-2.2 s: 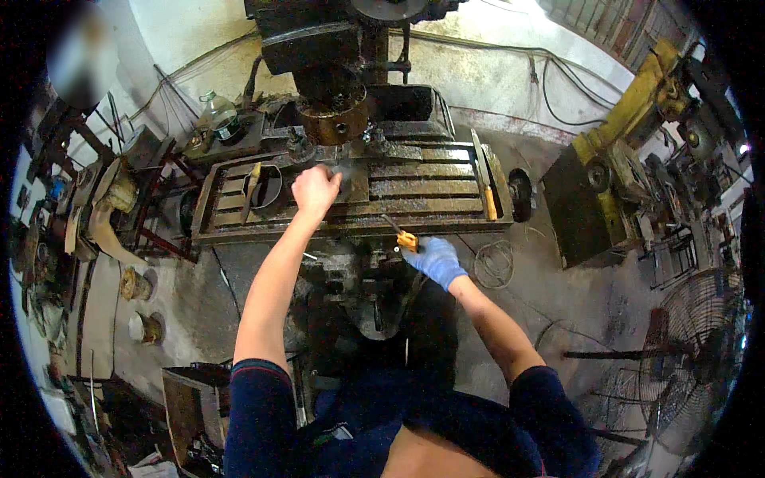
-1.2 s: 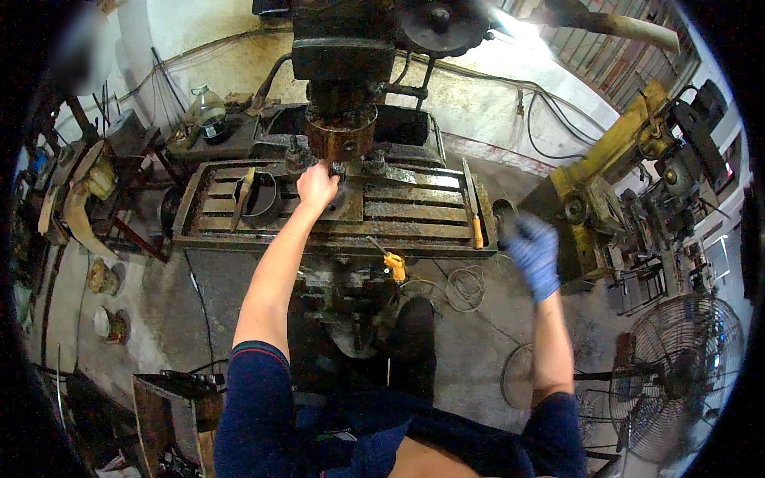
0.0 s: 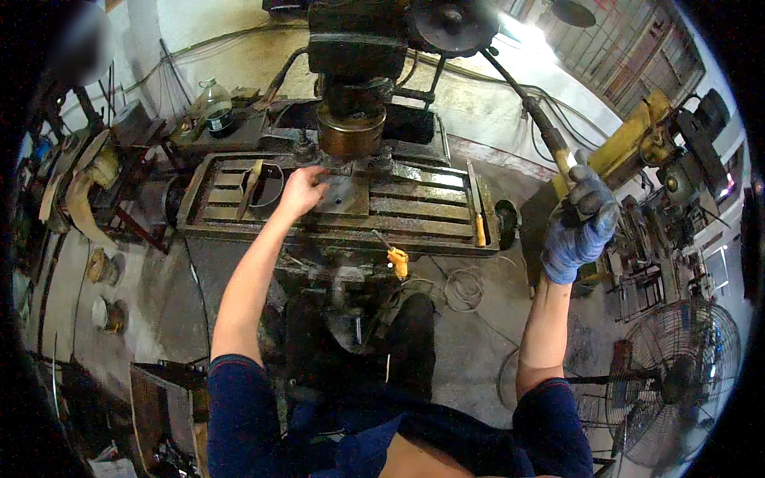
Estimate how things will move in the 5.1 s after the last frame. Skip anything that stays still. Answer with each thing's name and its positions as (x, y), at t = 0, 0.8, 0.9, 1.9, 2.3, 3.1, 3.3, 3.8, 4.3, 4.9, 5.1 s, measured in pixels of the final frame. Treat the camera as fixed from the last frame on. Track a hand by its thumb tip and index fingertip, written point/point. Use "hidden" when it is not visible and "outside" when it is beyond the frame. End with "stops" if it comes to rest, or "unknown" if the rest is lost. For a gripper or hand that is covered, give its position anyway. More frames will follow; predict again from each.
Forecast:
yellow air blow gun: (397, 258) (397, 258) (397, 258) (397, 258) (397, 258) (397, 258) (410, 254) (424, 258) (363, 244) (387, 269) (437, 226)
long feed lever with pipe handle: (544, 125) (528, 135) (528, 134) (546, 128) (561, 105) (598, 81) stops
small metal workpiece: hidden hidden hidden hidden hidden (123, 374) (145, 299) (206, 266) (246, 284) (311, 238) (331, 186)
left hand: (326, 188)/(326, 174) (151, 389)/(149, 385) (151, 394)/(149, 390) (192, 460)/(182, 451) (191, 460)/(184, 458) (127, 384)/(120, 373) (151, 307)/(142, 289) (199, 258)/(205, 254) (242, 282)/(245, 275) (310, 240)/(313, 232) (324, 195)/(330, 181)
right hand: (612, 209)/(584, 215) (584, 220)/(558, 229) (583, 221)/(557, 230) (613, 207)/(585, 213) (642, 164)/(620, 156) (421, 271)/(421, 274) (402, 261)/(405, 259) (417, 275)/(424, 256) (368, 268)/(394, 266) (393, 292)/(409, 284) (424, 249)/(424, 235)

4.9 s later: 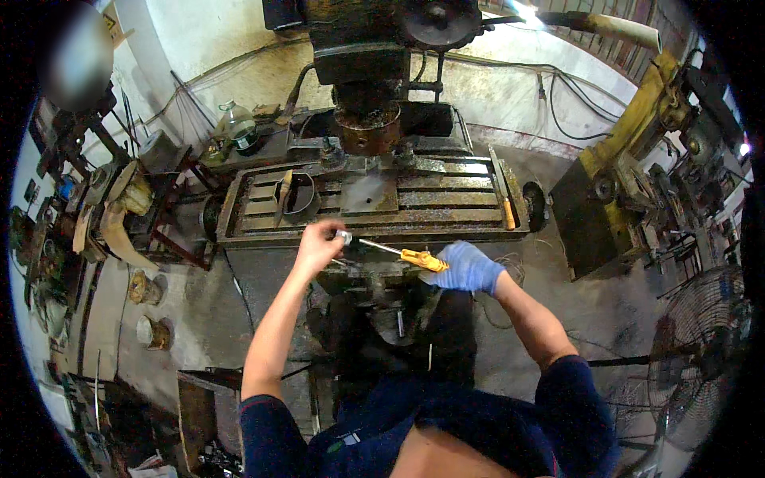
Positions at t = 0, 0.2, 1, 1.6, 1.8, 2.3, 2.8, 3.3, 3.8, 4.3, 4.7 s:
yellow air blow gun: (417, 258) (460, 211) (430, 249) stops
long feed lever with pipe handle: (576, 20) (576, 20) (576, 20) (576, 20) (581, 14) (548, 87) (546, 96) (547, 98) (543, 98) (535, 106) (531, 112)
wooden-handled oil brush: (283, 195) (283, 195) (283, 195) (283, 195) (283, 195) (283, 195) (284, 192) (301, 183) (350, 174) (356, 176) (365, 182)
small metal workpiece: (343, 237) (356, 186) (371, 170) (368, 166) (370, 165) (367, 167) (371, 168) (371, 168) (371, 168) hidden hidden
left hand: (342, 239)/(345, 232) (351, 196)/(355, 182) (370, 178)/(369, 167) (370, 173)/(358, 168) (373, 172)/(360, 171) (370, 173)/(354, 175) (283, 208)/(274, 185) (285, 200)/(288, 195) (343, 176)/(341, 173) (346, 184)/(344, 180) (349, 191)/(349, 187)
right hand: (425, 280)/(441, 272) (450, 235)/(449, 222) (466, 272)/(474, 265) (585, 108)/(586, 93) (645, 31)/(654, 16) (629, 151)/(598, 134) (625, 166)/(597, 150) (622, 165)/(594, 148) (617, 168)/(591, 155) (607, 178)/(573, 180) (590, 187)/(564, 193)

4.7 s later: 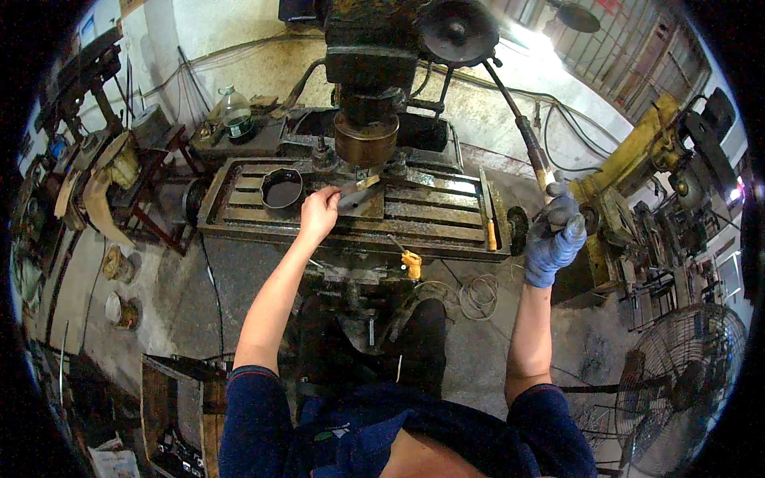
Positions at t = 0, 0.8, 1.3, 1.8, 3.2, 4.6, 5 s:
yellow air blow gun: (410, 262) (410, 262) (410, 262) (410, 262) (387, 210) (334, 322) (324, 347)
long feed lever with pipe handle: (530, 141) (543, 129) (564, 96) hidden hidden (546, 17) (546, 17)
wooden-handled oil brush: (354, 188) (352, 182) (358, 175) (313, 180) (272, 190) stops
left hand: (338, 194)/(338, 190) (329, 191)/(330, 188) (338, 183)/(338, 182) (289, 194)/(289, 189) (253, 292)/(253, 281) (307, 305)/(310, 311) (290, 300)/(294, 308)
right hand: (577, 219)/(550, 222) (593, 191)/(576, 174) (646, 138)/(619, 120) (652, 86)/(630, 77) (393, 229)/(406, 228) (345, 349)/(359, 334) (345, 366)/(355, 350)

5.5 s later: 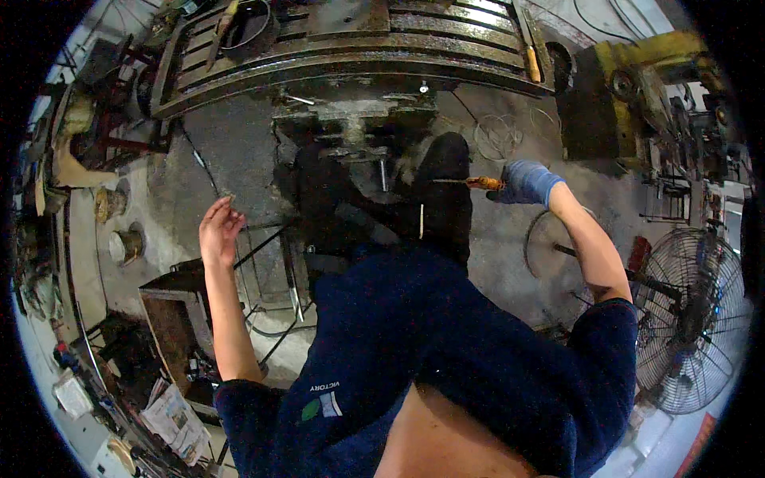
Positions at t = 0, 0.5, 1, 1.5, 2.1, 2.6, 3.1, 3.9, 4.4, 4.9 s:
yellow air blow gun: (480, 183) (499, 214) (486, 235) (521, 245) (532, 257) (500, 224) (487, 212) (385, 208) (370, 189) (361, 206)
left hand: (224, 207)/(227, 198) (244, 202)/(249, 195) (246, 206)/(249, 198) (242, 212)/(246, 205) (242, 210)/(246, 203) (244, 211)/(248, 204) (245, 216)/(249, 207) (275, 232)/(276, 225) (177, 381)/(173, 382) (192, 373)/(187, 379)
right hand: (494, 199)/(513, 191) (516, 222)/(533, 214) (507, 246)/(521, 243) (541, 256)/(542, 237) (550, 275)/(544, 258) (519, 239)/(522, 222) (505, 227)/(510, 208) (396, 226)/(407, 204) (377, 210)/(387, 196) (372, 227)/(389, 208)

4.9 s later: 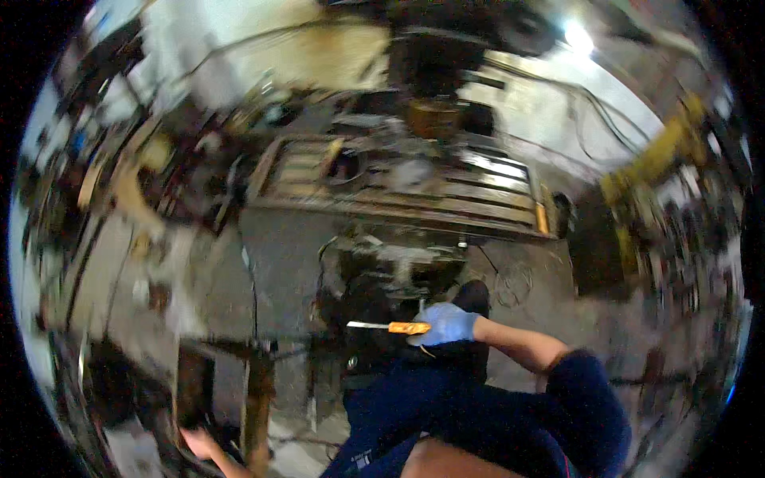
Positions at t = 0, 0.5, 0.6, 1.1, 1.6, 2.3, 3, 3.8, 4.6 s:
yellow air blow gun: (405, 327) (393, 331) (388, 326) (450, 281) (473, 224) (465, 241) stops
long feed lever with pipe handle: hidden hidden hidden (629, 35) (629, 35) (629, 35) (629, 35) (614, 102) (600, 120)
small metal workpiece: hidden hidden hidden (397, 248) (417, 185) (413, 161) (418, 151) (415, 153) (422, 153)
left hand: (193, 430)/(184, 432) (188, 359)/(192, 356) (208, 332)/(215, 329) (377, 243)/(372, 237) (405, 193)/(401, 184) (407, 171)/(403, 163) (412, 162)/(406, 153) (413, 160)/(400, 160) (390, 181)/(388, 170)
right hand: (412, 343)/(426, 332) (404, 346)/(415, 334) (399, 342)/(411, 329) (456, 295)/(468, 291) (458, 238)/(462, 234) (482, 278)/(486, 270) (531, 267)/(532, 259) (678, 162)/(661, 144) (659, 192)/(634, 185)

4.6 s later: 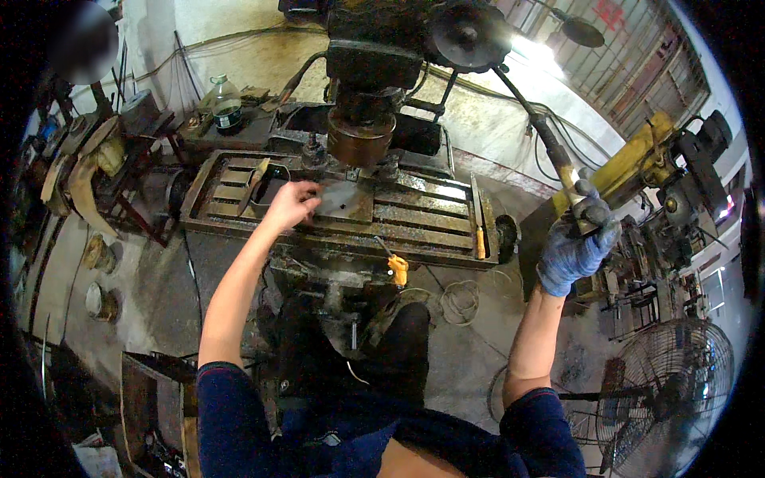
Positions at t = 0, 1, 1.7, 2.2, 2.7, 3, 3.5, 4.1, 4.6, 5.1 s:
yellow air blow gun: (397, 268) (397, 268) (397, 268) (397, 268) (397, 268) (397, 268) (398, 262) (368, 213) (370, 236) (419, 237)
long feed lever with pipe handle: (549, 140) (544, 174) (539, 149) (561, 141) (605, 91) (608, 66) stops
small metal workpiece: hidden hidden hidden (119, 341) (237, 242) (226, 248) (218, 276) (237, 285) (284, 271) (345, 193)
left hand: (317, 202)/(318, 190) (157, 450)/(151, 450) (149, 436)/(147, 443) (117, 343)/(118, 333) (239, 244)/(246, 235) (237, 253)/(238, 245) (223, 277)/(216, 268) (237, 281)/(233, 285) (283, 267)/(278, 271) (347, 199)/(345, 190)
right hand: (615, 224)/(584, 216) (566, 199)/(572, 204) (600, 224)/(581, 207) (601, 200)/(598, 189) (653, 117)/(660, 100) (564, 206)/(568, 193) (385, 273)/(391, 269) (371, 231)/(391, 230) (373, 258)/(396, 257) (411, 252)/(411, 242)

